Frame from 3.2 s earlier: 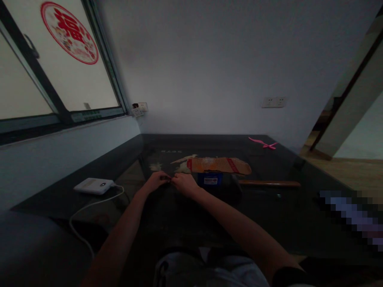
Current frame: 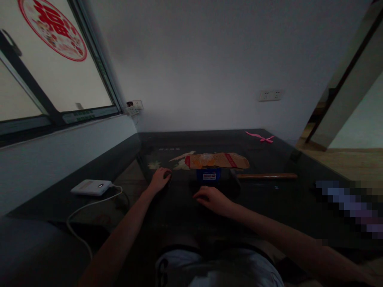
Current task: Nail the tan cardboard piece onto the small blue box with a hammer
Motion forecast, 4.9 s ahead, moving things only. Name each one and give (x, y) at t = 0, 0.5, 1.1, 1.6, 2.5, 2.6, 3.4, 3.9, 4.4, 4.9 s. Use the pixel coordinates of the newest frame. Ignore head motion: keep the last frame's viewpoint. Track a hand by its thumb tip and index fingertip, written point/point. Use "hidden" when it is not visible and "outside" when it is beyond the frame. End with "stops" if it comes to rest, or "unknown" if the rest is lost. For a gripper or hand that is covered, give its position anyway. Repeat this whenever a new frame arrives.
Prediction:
tan cardboard piece with red stripes: (216, 161) (216, 161) (216, 161) (216, 161) (215, 160) (216, 159) (215, 153) (204, 159) (203, 162) (203, 163)
left hand: (169, 175)/(171, 173) (174, 175)/(175, 172) (174, 174)/(176, 171) (174, 173)/(177, 171) (185, 159)/(184, 153) (186, 159)/(185, 154) (199, 165)/(194, 152) (185, 161)/(182, 146) (187, 160)/(183, 146) (189, 160)/(183, 146)
right hand: (198, 200)/(193, 199) (276, 180)/(268, 173) (277, 182)/(271, 172) (277, 182)/(270, 172) (240, 159)/(240, 154) (241, 158)/(240, 154) (241, 157)/(240, 149) (219, 167)/(218, 153) (213, 166)/(212, 159) (213, 167)/(213, 160)

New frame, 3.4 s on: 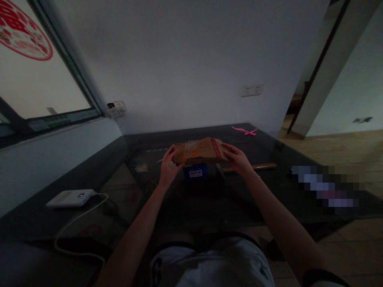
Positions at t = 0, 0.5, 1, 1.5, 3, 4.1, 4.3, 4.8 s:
tan cardboard piece with red stripes: (199, 150) (188, 157) (186, 160) (186, 161) (186, 166) (191, 158) (190, 157) (194, 159)
left hand: (184, 163)/(178, 151) (170, 160)/(165, 146) (171, 159)/(165, 145) (173, 160)/(165, 145) (175, 161)/(175, 147) (179, 155)/(177, 145) (177, 154)/(175, 147) (181, 168)/(188, 152)
right hand: (223, 152)/(222, 144) (201, 163)/(201, 149) (195, 163)/(195, 156) (196, 164)/(196, 157) (194, 171)/(192, 149) (200, 158)/(200, 144) (200, 157)/(203, 145) (205, 155)/(207, 147)

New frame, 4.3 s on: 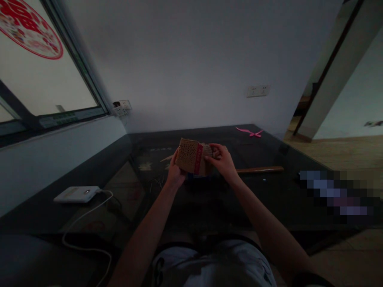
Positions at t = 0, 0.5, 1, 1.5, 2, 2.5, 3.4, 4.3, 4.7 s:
tan cardboard piece with red stripes: (195, 158) (200, 160) (203, 169) (205, 176) (206, 182) (207, 183) (208, 184) (205, 169) (207, 175)
left hand: (182, 155)/(180, 146) (187, 169)/(194, 152) (197, 168)/(196, 162) (196, 163)/(199, 167) (198, 167)/(194, 176) (198, 166)/(198, 171) (198, 164)/(195, 173) (192, 159)/(193, 165) (197, 162)/(195, 169)
right hand: (205, 157)/(209, 146) (211, 156)/(213, 148) (208, 161)/(206, 151) (205, 166)/(206, 167) (206, 173)/(207, 174) (207, 173)/(210, 175) (206, 173)/(206, 176) (209, 164)/(206, 157) (210, 167)/(205, 153)

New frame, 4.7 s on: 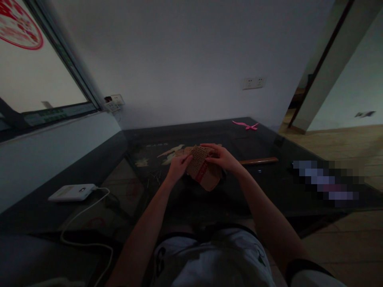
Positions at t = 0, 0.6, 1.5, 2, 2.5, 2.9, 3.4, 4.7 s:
tan cardboard piece with red stripes: (203, 168) (198, 144) (192, 154) (193, 156) (192, 154) (193, 150) (193, 155) (193, 154)
left hand: (193, 156)/(192, 163) (178, 154)/(183, 149) (183, 153)/(187, 150) (189, 158)/(192, 155) (186, 155)/(190, 151) (183, 152)/(189, 150) (189, 157)/(192, 157) (190, 157)/(192, 158)
right hand: (206, 160)/(201, 146) (206, 142)/(202, 135) (193, 154)/(189, 149) (194, 155)/(190, 152) (193, 151)/(191, 151) (198, 146)/(196, 148) (198, 162)/(195, 154) (198, 164)/(194, 156)

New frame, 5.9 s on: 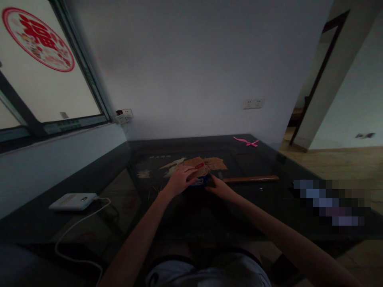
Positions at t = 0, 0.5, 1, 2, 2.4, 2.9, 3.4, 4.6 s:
tan cardboard piece with red stripes: (194, 167) (177, 164) (154, 160) (152, 158) stops
flat tan cardboard piece: (211, 164) (194, 161) (167, 155) stops
small blue box: (199, 181) (184, 175) (161, 169) stops
left hand: (197, 178)/(198, 171) (181, 174)/(182, 167) (159, 167)/(157, 163) (157, 163)/(155, 153) (155, 166)/(157, 161) (157, 159)/(156, 159) (160, 165)/(158, 160) (161, 165)/(159, 159)
right hand: (206, 188)/(204, 173) (189, 182)/(187, 167) (168, 181)/(164, 171) (236, 180)/(231, 178) (235, 181)/(231, 180) (234, 182)/(231, 182) stops

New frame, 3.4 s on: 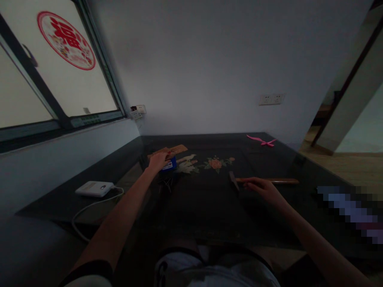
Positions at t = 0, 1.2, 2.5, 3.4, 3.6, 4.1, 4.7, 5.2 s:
hammer with wooden handle: (264, 181) (264, 182) (248, 183) (193, 172) (191, 171) (184, 169) stops
left hand: (171, 161)/(169, 156) (171, 160)/(170, 154) (167, 158)/(167, 156) (171, 161)/(169, 153) (170, 160)/(170, 153) (166, 160)/(170, 152) (170, 154)/(170, 149) (213, 178)/(213, 182)
right hand: (246, 184)/(241, 182) (246, 185)/(241, 183) (265, 188)/(268, 187) (193, 185)/(193, 177) (190, 182)/(190, 177) (182, 179)/(184, 175) (184, 175)/(188, 173) (216, 180)/(212, 177)

